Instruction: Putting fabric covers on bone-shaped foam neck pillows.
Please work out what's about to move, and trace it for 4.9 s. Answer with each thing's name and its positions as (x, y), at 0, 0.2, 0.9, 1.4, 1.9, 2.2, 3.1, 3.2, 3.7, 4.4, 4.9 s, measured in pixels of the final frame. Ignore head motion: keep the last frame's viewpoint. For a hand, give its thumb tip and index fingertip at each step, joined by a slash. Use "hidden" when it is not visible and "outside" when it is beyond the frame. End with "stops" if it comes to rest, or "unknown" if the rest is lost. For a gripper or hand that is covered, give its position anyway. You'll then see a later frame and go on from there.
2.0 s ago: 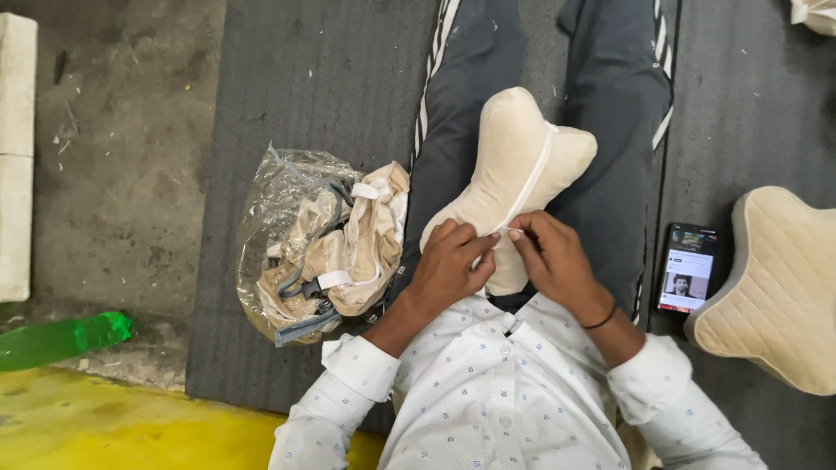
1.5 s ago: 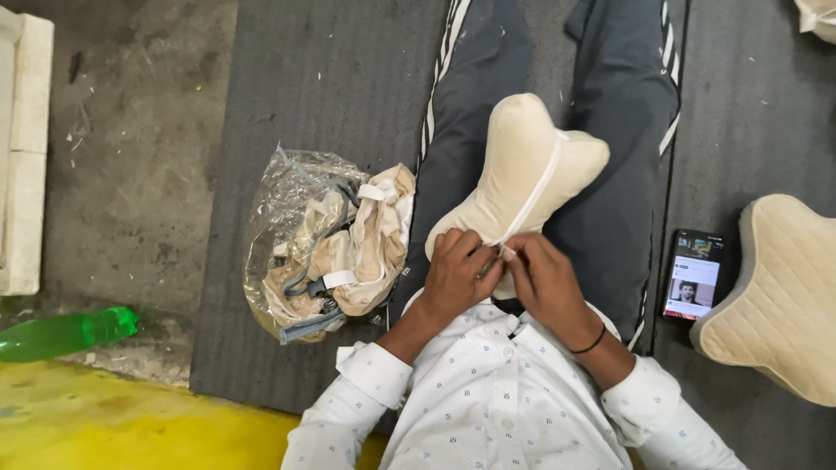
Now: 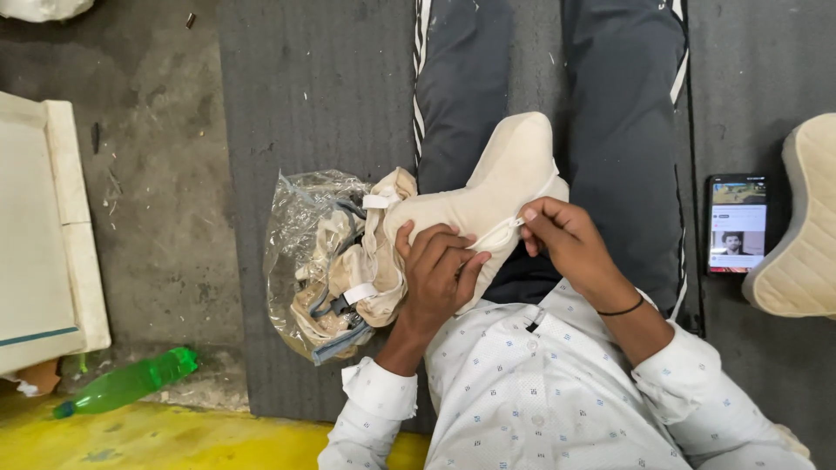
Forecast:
bone-shaped neck pillow in beige zippered cover: (486, 209) (487, 213) (491, 210) (499, 214) (507, 208) (505, 215) (515, 215) (514, 216) (520, 217) (516, 201) (519, 203)
left hand: (487, 252)/(472, 258) (490, 253)/(473, 260) (489, 262)/(466, 276) (496, 272)/(472, 285) (521, 279)/(513, 231) (508, 263)/(501, 246) (509, 255)/(505, 242) (503, 250)/(492, 249) (495, 239)/(480, 250) (486, 242)/(479, 231) (505, 211)/(489, 196)
right hand: (528, 212)/(521, 225) (518, 227)/(511, 241) (534, 227)/(525, 236) (576, 200)/(567, 218) (567, 211)/(554, 224) (587, 196)/(577, 209) (566, 221)/(553, 233) (568, 217)/(555, 228) (525, 237)/(517, 248) (525, 216)/(519, 225) (527, 219)/(526, 200)

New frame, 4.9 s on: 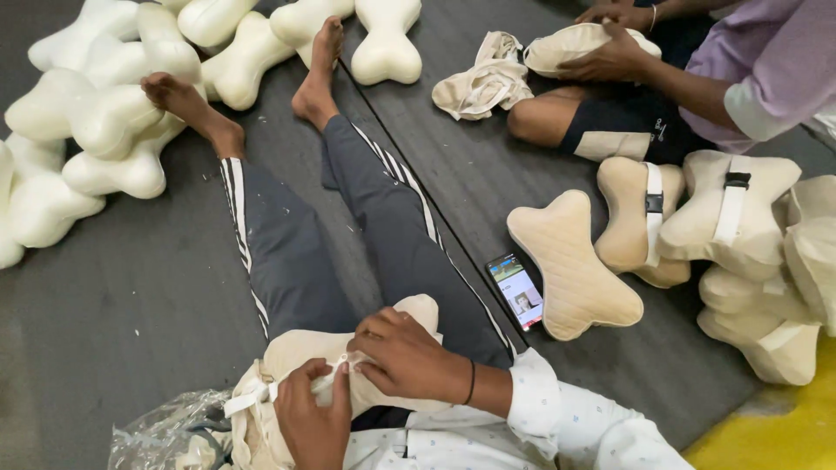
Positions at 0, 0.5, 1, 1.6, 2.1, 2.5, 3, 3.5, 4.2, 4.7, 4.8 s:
bone-shaped neck pillow in beige zippered cover: (353, 359) (350, 367) (359, 392) (367, 385) (346, 359) (368, 363) (375, 362) (337, 363) (328, 354) (364, 362) (371, 368)
left hand: (347, 370)/(328, 364) (343, 381)/(333, 366) (331, 392)/(327, 397) (279, 393)/(273, 394) outside/(273, 422) (381, 411)/(329, 350) (297, 409)/(293, 349) (304, 398)/(308, 369) (290, 372)/(292, 359) (357, 410)/(330, 423) (360, 401)/(339, 413)
right hand: (361, 369)/(355, 354) (357, 389)/(352, 375) (367, 397)/(360, 385) (392, 378)/(384, 367) (418, 304)/(422, 266) (384, 321)/(369, 305) (404, 333)/(378, 290) (358, 319)/(343, 297) (344, 395)/(337, 351) (361, 414)/(347, 402) (362, 404)/(356, 395)

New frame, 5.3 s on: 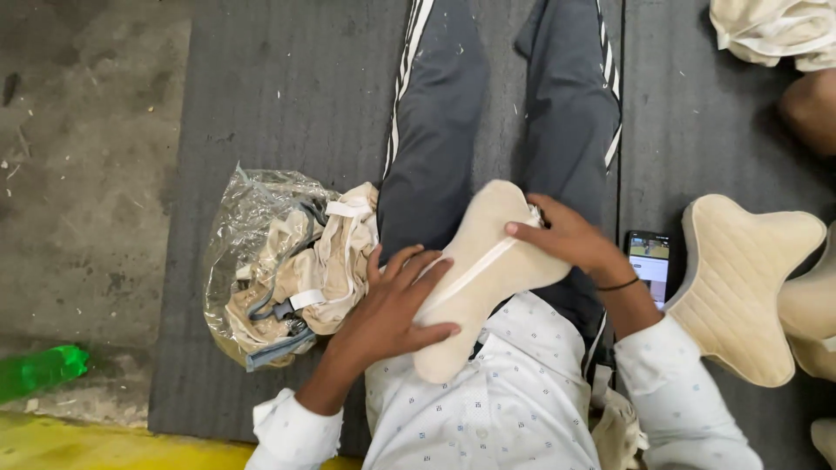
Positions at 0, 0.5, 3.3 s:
bone-shaped neck pillow in beige zippered cover: (481, 272) (461, 289) (411, 257)
left hand: (453, 329)/(439, 259) (458, 311)/(449, 216) unknown
right hand: (506, 232)/(521, 201) (503, 276)/(510, 215) (466, 321)/(464, 315)

